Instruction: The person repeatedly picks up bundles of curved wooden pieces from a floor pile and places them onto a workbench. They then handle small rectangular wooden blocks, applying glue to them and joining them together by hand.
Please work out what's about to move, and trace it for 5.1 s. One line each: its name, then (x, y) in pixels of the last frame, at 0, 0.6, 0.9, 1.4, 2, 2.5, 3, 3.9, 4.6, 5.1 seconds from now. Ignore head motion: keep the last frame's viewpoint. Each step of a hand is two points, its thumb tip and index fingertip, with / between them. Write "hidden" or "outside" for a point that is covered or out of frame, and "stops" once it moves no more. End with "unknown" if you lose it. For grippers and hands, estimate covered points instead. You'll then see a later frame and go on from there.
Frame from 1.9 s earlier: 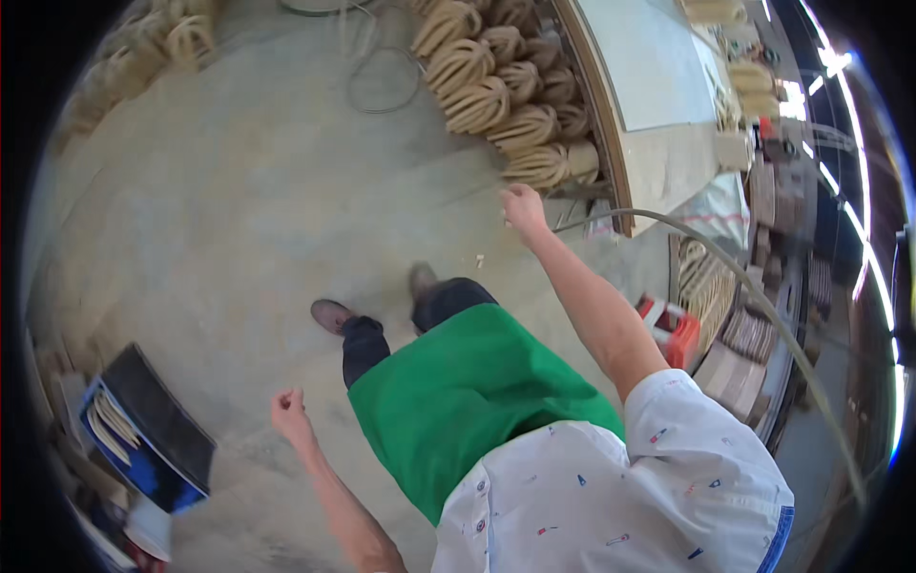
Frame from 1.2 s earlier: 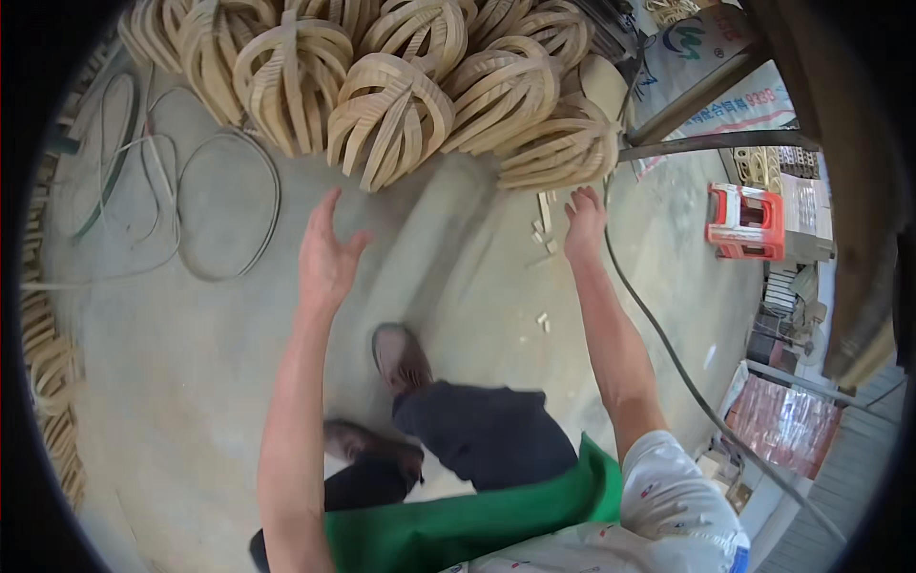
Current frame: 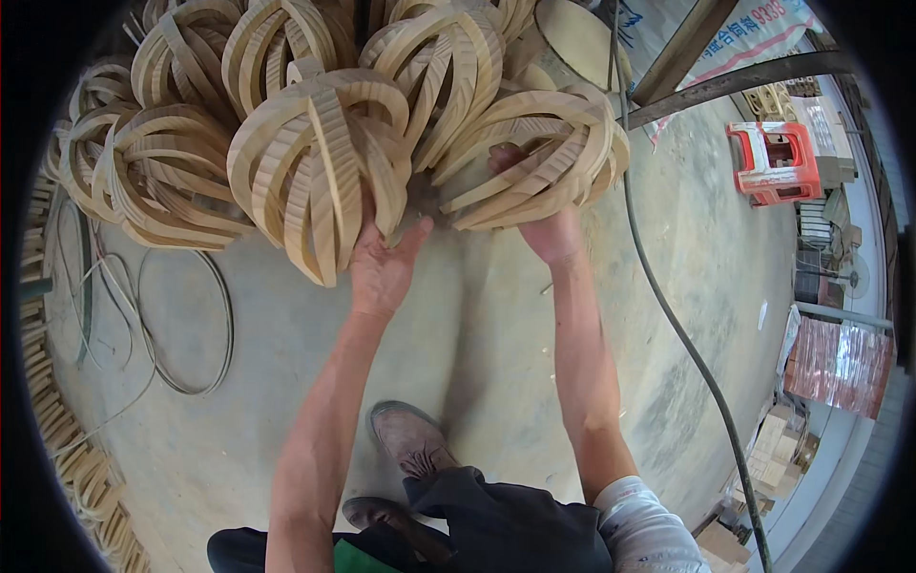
curved wooden cage frame: (318, 168) (317, 180) (347, 188) (338, 240) outside outside hidden hidden hidden hidden
curved wooden cage frame: (437, 79) (437, 79) hidden hidden hidden outside hidden hidden hidden hidden
curved wooden cage frame: (537, 158) hidden hidden hidden hidden outside hidden hidden hidden hidden
left hand: (425, 224)/(381, 183) (449, 214)/(391, 180) (487, 234)/(424, 172) (491, 297)/(433, 223) (464, 572)/(355, 521) outside (807, 548)/(833, 513) unknown

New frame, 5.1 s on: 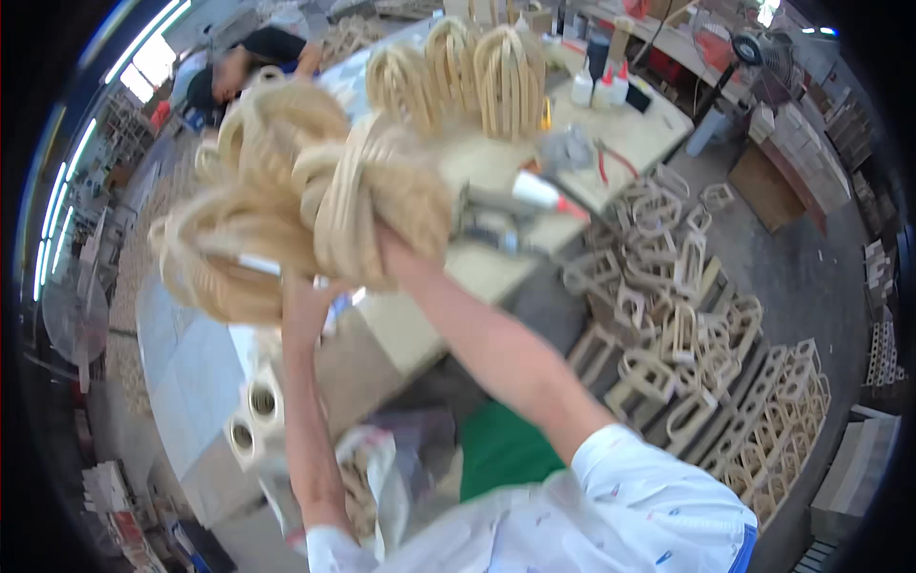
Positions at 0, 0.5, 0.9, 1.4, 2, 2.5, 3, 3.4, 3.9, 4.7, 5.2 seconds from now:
curved wooden cage frame: (232, 252) (281, 170) (283, 183) (295, 185) (295, 185) (295, 185) (295, 185) (295, 185) (295, 185) (292, 167) (303, 176)
curved wooden cage frame: (279, 136) (321, 111) (324, 122) (343, 131) stops
curved wooden cage frame: (372, 201) (373, 140) (368, 143) (386, 142) (446, 95) (456, 111) stops
left hand: (352, 294)/(320, 250) (348, 207)/(331, 180) (334, 195)/(329, 192) (402, 228)/(363, 212) (456, 161)/(423, 136) (456, 178)/(442, 166) (459, 177)/(447, 163) (458, 173)/(445, 160) (351, 238)/(310, 249) (322, 216)/(306, 214) (322, 239)/(292, 237)
right hand: (349, 195)/(346, 185) (357, 153)/(354, 151) (362, 158)/(357, 157) (386, 156)/(378, 156) (443, 102)/(433, 102) (450, 125)/(446, 129) (470, 155)/(462, 161) (534, 260)/(530, 263) (595, 379)/(593, 378) (613, 391)/(613, 393) (610, 388)/(608, 389)

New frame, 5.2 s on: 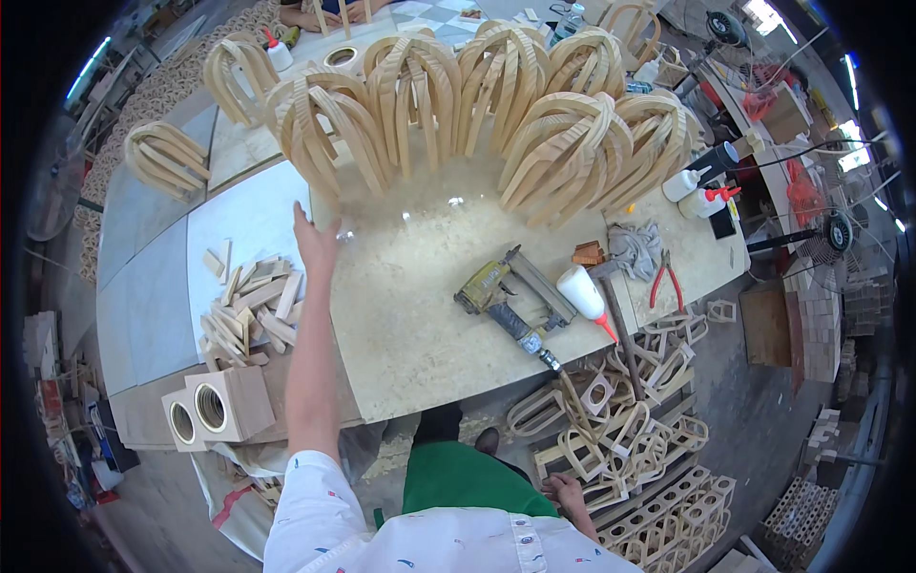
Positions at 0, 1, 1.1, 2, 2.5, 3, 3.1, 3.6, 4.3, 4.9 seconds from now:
left hand: (330, 217)/(296, 200) outside outside outside (145, 561)/(139, 526) (99, 513)/(97, 482) (95, 500)/(95, 473) (75, 446)/(83, 419) (110, 375)/(114, 369) (162, 339)/(167, 333)
right hand: (553, 478)/(550, 475) (380, 557)/(380, 548) outside outside (147, 551)/(148, 548) (109, 501)/(109, 499) (100, 494)/(100, 492) (82, 442)/(82, 441) (127, 382)/(134, 384) (208, 362)/(218, 370)

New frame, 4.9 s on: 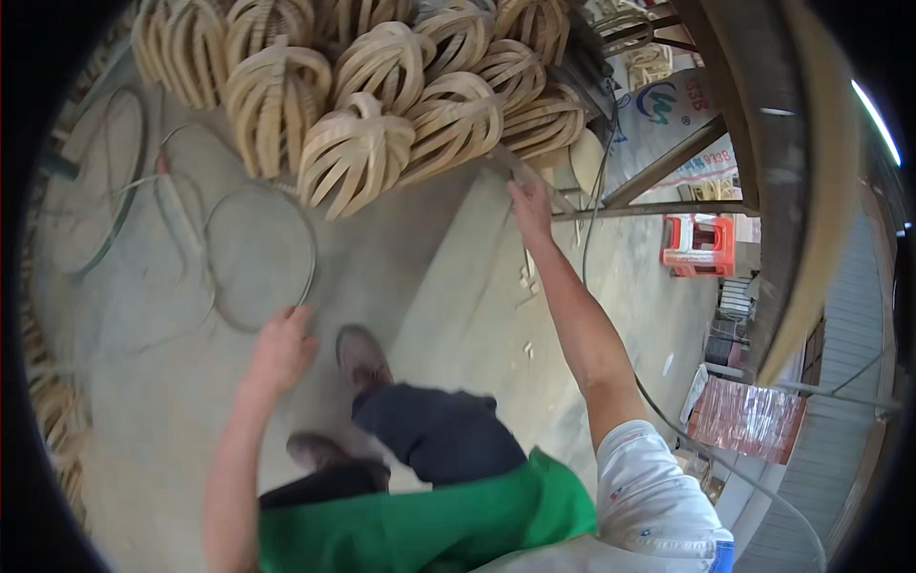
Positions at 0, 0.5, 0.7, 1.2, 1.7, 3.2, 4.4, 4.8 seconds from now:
curved wooden cage frame: (275, 107) (275, 107) (275, 107) (275, 107) (275, 107) (269, 107) (294, 211) (357, 138)
curved wooden cage frame: (355, 155) (355, 155) (355, 155) (355, 155) (355, 155) (362, 163) (390, 312) (429, 252)
curved wooden cage frame: (452, 125) (452, 125) (452, 125) (452, 125) (452, 125) (457, 135) (506, 279) (523, 205)
left hand: (308, 342)/(306, 308) (260, 359)/(266, 330) (261, 353)/(267, 322) (310, 199)/(255, 150) (339, 205)/(285, 145) (343, 205)/(313, 141) (345, 352)/(309, 289) (354, 288)/(341, 205)
right hand: (509, 185)/(529, 182) (547, 128)/(576, 135) (549, 130)/(571, 136) (438, 180)/(458, 162) (435, 175)/(456, 158) (409, 174)/(418, 162) (438, 321)/(443, 302) (475, 243)/(470, 225)

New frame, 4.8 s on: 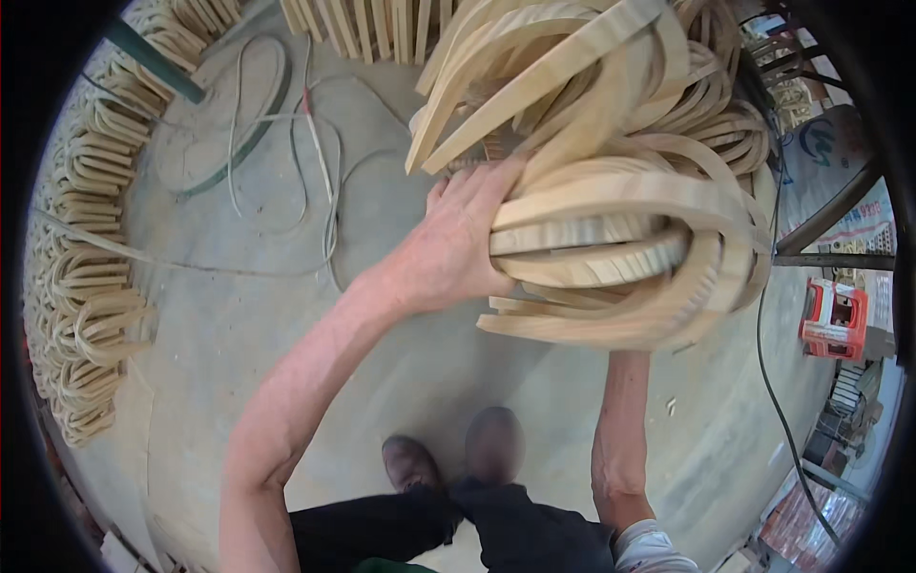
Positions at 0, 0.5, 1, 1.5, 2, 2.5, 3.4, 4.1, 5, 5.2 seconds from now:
curved wooden cage frame: (551, 79) (487, 62) (485, 63) (507, 95) (498, 513) outside hidden hidden hidden hidden
curved wooden cage frame: (623, 246) (548, 162) (547, 164) (600, 235) outside outside hidden hidden hidden hidden
curved wooden cage frame: (723, 215) (665, 177) (666, 180) (712, 183) (703, 569) outside hidden hidden hidden hidden
left hand: (519, 272)/(523, 158) (488, 210)/(478, 122) (483, 207)/(483, 123) (510, 280)/(502, 174) outside/(438, 553) outside unknown
right hand: (663, 254)/(655, 234) (631, 185)/(615, 175) (637, 195)/(625, 178) (683, 259)/(656, 227) outside/(609, 543) outside unknown

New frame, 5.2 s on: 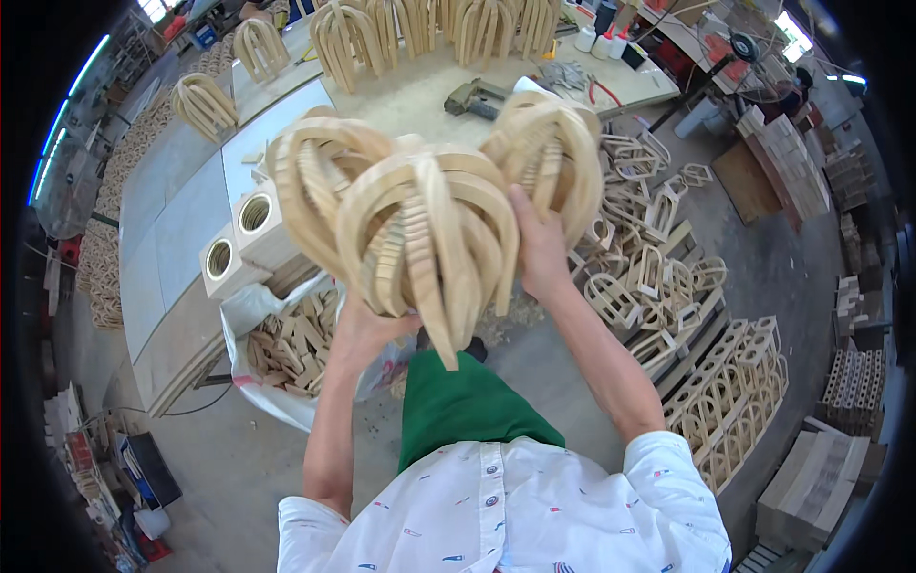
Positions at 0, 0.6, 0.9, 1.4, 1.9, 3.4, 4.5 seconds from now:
curved wooden cage frame: (326, 186) (282, 56) (298, 54) (313, 62) (321, 70) (198, 76) (226, 89)
curved wooden cage frame: (426, 236) (360, 83) (369, 73) (376, 93) (392, 79) (265, 56) (279, 69)
curved wooden cage frame: (544, 160) (442, 9) (428, 3) (429, 11) (424, 6) hidden hidden
left hand: (427, 319)/(397, 247) (368, 128)/(346, 111) (384, 103)/(354, 90) (389, 104)/(373, 99) (393, 108)/(360, 88) (198, 90)/(177, 90) (220, 101)/(209, 93)
right hand: (514, 189)/(493, 194) (415, 31)/(406, 45) (406, 24)/(402, 35) (409, 41)/(409, 50) (416, 73)/(439, 43) (283, 65)/(288, 51) (251, 158)/(249, 150)

